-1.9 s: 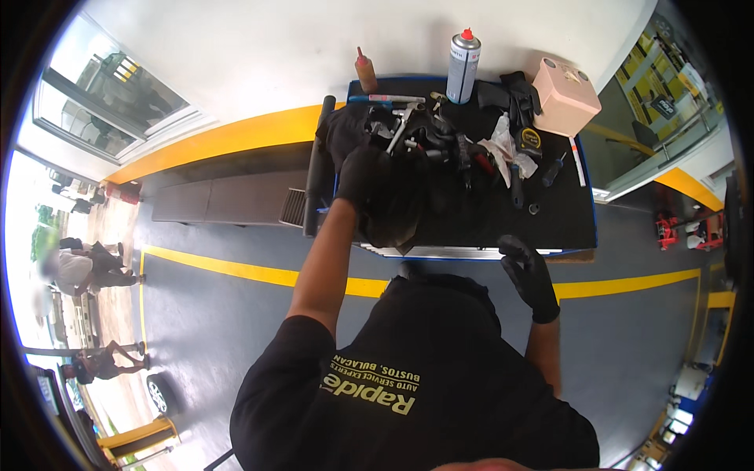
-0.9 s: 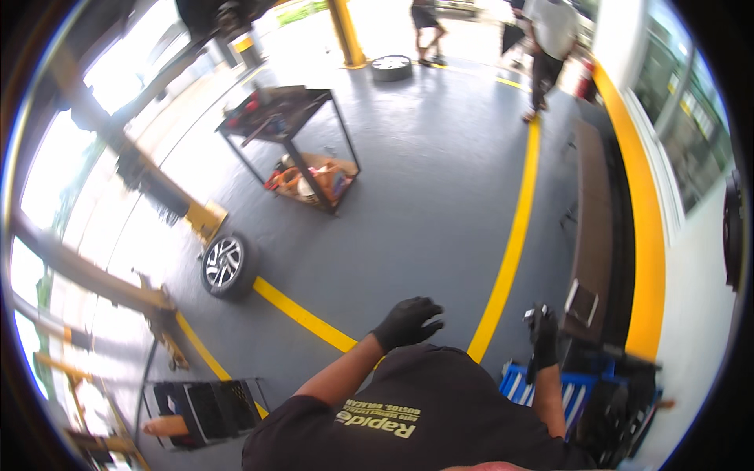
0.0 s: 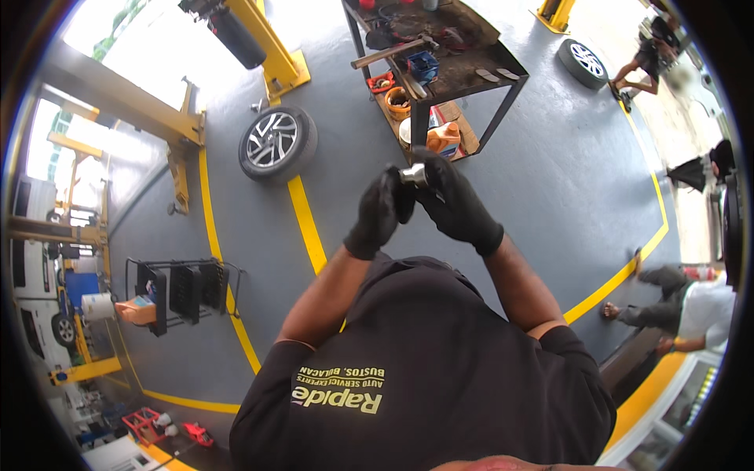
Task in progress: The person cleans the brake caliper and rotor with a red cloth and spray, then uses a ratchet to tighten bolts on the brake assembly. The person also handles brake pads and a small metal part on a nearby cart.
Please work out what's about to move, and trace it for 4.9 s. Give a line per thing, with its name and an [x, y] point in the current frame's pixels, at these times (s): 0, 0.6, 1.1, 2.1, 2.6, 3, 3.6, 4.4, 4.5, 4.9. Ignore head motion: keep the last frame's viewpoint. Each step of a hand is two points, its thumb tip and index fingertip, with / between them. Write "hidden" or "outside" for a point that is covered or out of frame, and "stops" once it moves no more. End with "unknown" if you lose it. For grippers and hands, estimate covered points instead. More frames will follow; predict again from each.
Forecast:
ratchet wrench with socket: [422, 188] [324, 59] [312, 47] [449, 91] [350, 12] outside outside outside outside outside
left hand: [394, 172]/[407, 190] [299, 38]/[307, 57] [304, 42]/[301, 57] [410, 58]/[404, 64] [350, 16]/[359, 13] outside outside outside stops
right hand: [422, 189]/[421, 152] [314, 46]/[317, 39] [311, 51]/[314, 35] [458, 67]/[458, 71] outside outside unknown

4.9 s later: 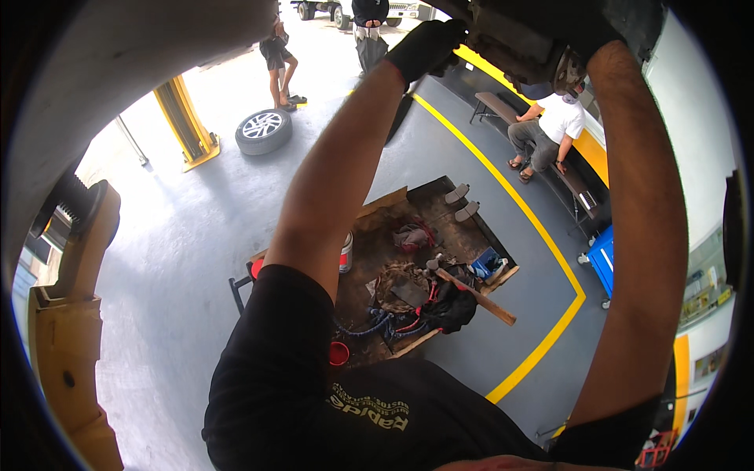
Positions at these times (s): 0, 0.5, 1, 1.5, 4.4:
ratchet wrench with socket: [406, 104] [444, 71] [411, 100] hidden hidden
metal rolling tool cart: [398, 273] [398, 273] [398, 273] [398, 273] [386, 286]
left hand: [466, 33]/[468, 38] [452, 37]/[463, 26] [446, 41]/[450, 32] [463, 30]/[453, 37] [533, 120]/[527, 102]
right hand: outside outside outside outside [413, 316]/[401, 310]

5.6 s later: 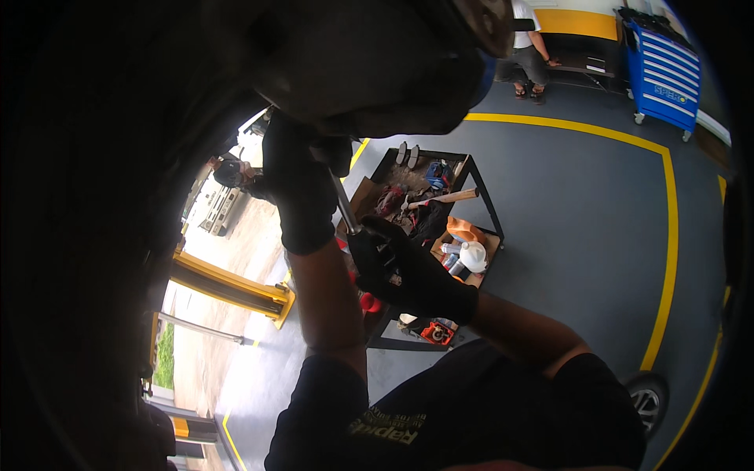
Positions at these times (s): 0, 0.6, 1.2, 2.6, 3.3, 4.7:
ratchet wrench with socket: [348, 212] [366, 224] [372, 189] [579, 337] [547, 328] [530, 357]
left hand: [317, 126]/[311, 118] [317, 141]/[333, 111] [411, 258]/[411, 243] [540, 213]/[549, 164] unknown
right hand: [363, 285]/[365, 220] [372, 294]/[376, 217] [374, 280]/[390, 221] [519, 363]/[591, 338] [527, 329]/[561, 329] [516, 338]/[547, 347]

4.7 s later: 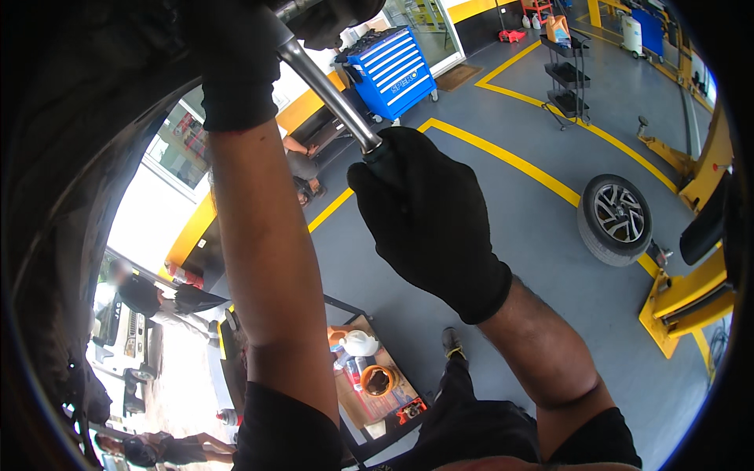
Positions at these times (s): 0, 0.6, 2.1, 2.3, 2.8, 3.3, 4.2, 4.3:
ratchet wrench with socket: [348, 115] [345, 113] [329, 136] [267, 40] hidden hidden hidden hidden
right hand: [360, 177]/[383, 146] [358, 167]/[363, 145] [373, 226]/[390, 154] [347, 130]/[355, 27] unknown

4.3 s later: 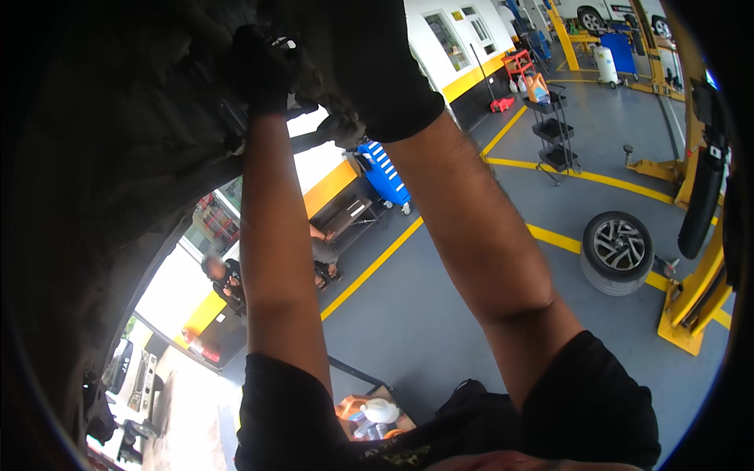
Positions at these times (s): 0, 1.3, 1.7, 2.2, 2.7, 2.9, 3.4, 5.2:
ratchet wrench with socket: [286, 45] [379, 181] [363, 181] [361, 185] [362, 188] [363, 192] hidden [308, 440]
metal rolling tool cart: [353, 406] [353, 406] [353, 406] [353, 406] [353, 406] [353, 406] [353, 406] [304, 443]
left hand: [278, 34]/[259, 22] [343, 118]/[337, 110] [349, 125]/[338, 106] [344, 124]/[342, 114] [336, 113]/[339, 107] [328, 111]/[337, 110] [320, 128]/[329, 120] outside
right hand: outside [416, 237]/[411, 205] [379, 214]/[377, 198] [383, 246]/[384, 240] [377, 234]/[381, 232] [381, 234]/[385, 231] [375, 238]/[388, 231] [334, 391]/[337, 395]

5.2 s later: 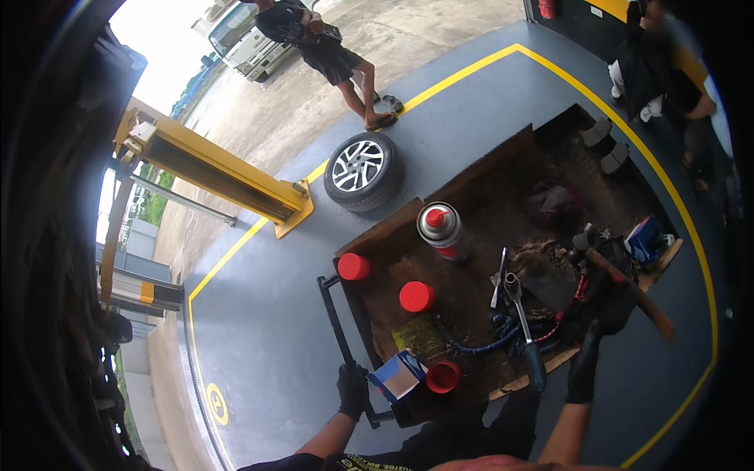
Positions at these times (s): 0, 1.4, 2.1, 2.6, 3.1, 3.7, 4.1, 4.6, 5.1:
metal rolling tool cart: [507, 271] [595, 215] [563, 218] [540, 246] [525, 226] [512, 253] [509, 293] [547, 286] [538, 272]
left hand: [355, 366]/[356, 367] [579, 429]/[567, 434] [650, 338]/[635, 333] [681, 305]/[674, 310] [630, 172]/[619, 172] [609, 150]/[601, 163] [586, 121]/[587, 138] [576, 113]/[573, 135] [572, 113]/[574, 134]
right hand: [596, 328]/[587, 313] [674, 212]/[664, 205] [613, 105]/[603, 107] [528, 69]/[525, 75] [425, 120]/[423, 130] [378, 231]/[373, 242] [364, 256]/[371, 255] unknown

